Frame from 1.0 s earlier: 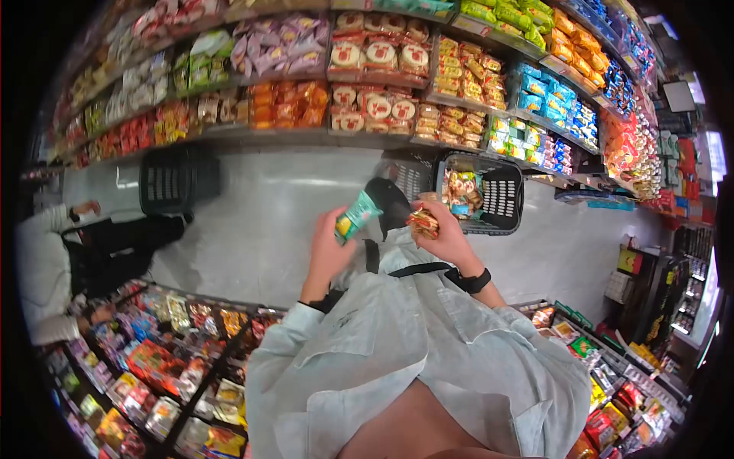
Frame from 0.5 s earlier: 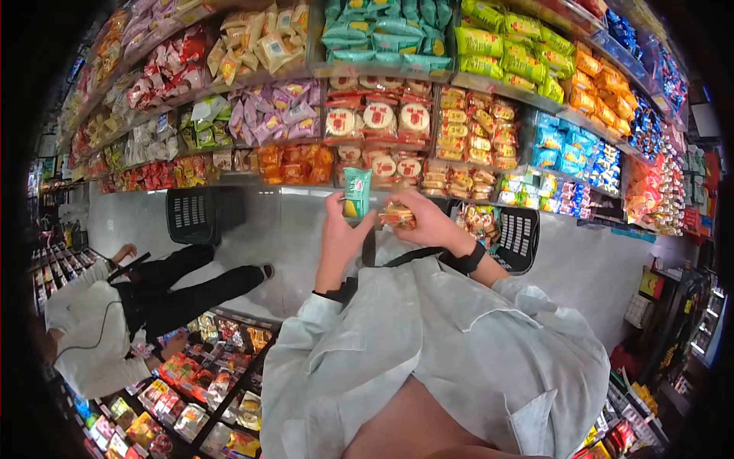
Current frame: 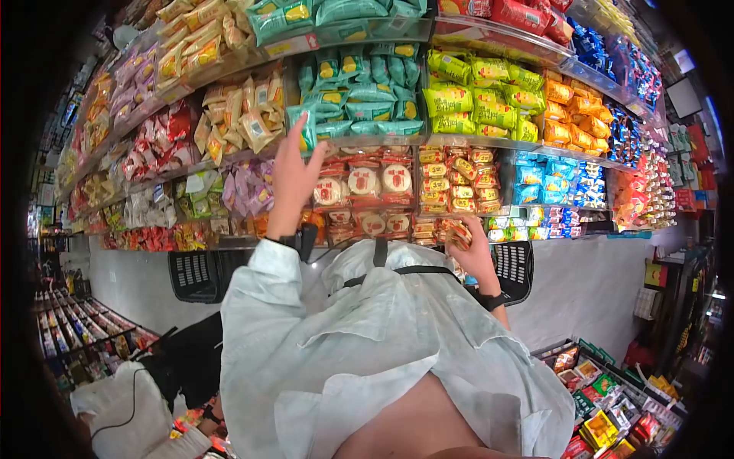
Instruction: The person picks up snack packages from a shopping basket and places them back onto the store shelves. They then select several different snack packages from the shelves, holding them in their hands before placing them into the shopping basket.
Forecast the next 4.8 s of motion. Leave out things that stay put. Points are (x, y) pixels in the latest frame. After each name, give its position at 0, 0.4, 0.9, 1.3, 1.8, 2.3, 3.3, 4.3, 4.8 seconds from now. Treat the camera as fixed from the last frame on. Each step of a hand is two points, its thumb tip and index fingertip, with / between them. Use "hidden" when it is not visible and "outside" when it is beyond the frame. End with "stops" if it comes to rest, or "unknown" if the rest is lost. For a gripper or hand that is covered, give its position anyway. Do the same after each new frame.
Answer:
teal snack packet: (302, 126) (306, 74) stops
small yellow and red snack packet: hidden hidden hidden (429, 192) (412, 208) (408, 229) (442, 203) (451, 177) (451, 177)
small yellow and red snack packet: hidden hidden hidden hidden hidden hidden hidden (504, 198) (460, 187)
bunch of golden and red snack packets: (458, 233) (450, 240) (453, 228) (457, 214) (447, 228) (440, 253) (474, 236) (511, 200) (516, 205)
left hand: (324, 145)/(306, 116) (322, 84)/(308, 60) (316, 79)/(303, 60) (383, 174)/(386, 147) (396, 207)/(398, 197) (394, 225)/(397, 221) (433, 211)/(433, 193) (496, 216)/(487, 201) (443, 196)/(451, 183)
right hand: (451, 244)/(457, 218) (441, 247)/(452, 223) (444, 237)/(458, 213) (443, 226)/(450, 190) (441, 228)/(438, 198) (425, 260)/(432, 234) (465, 244)/(467, 224) (503, 202)/(498, 192) (509, 202)/(505, 194)

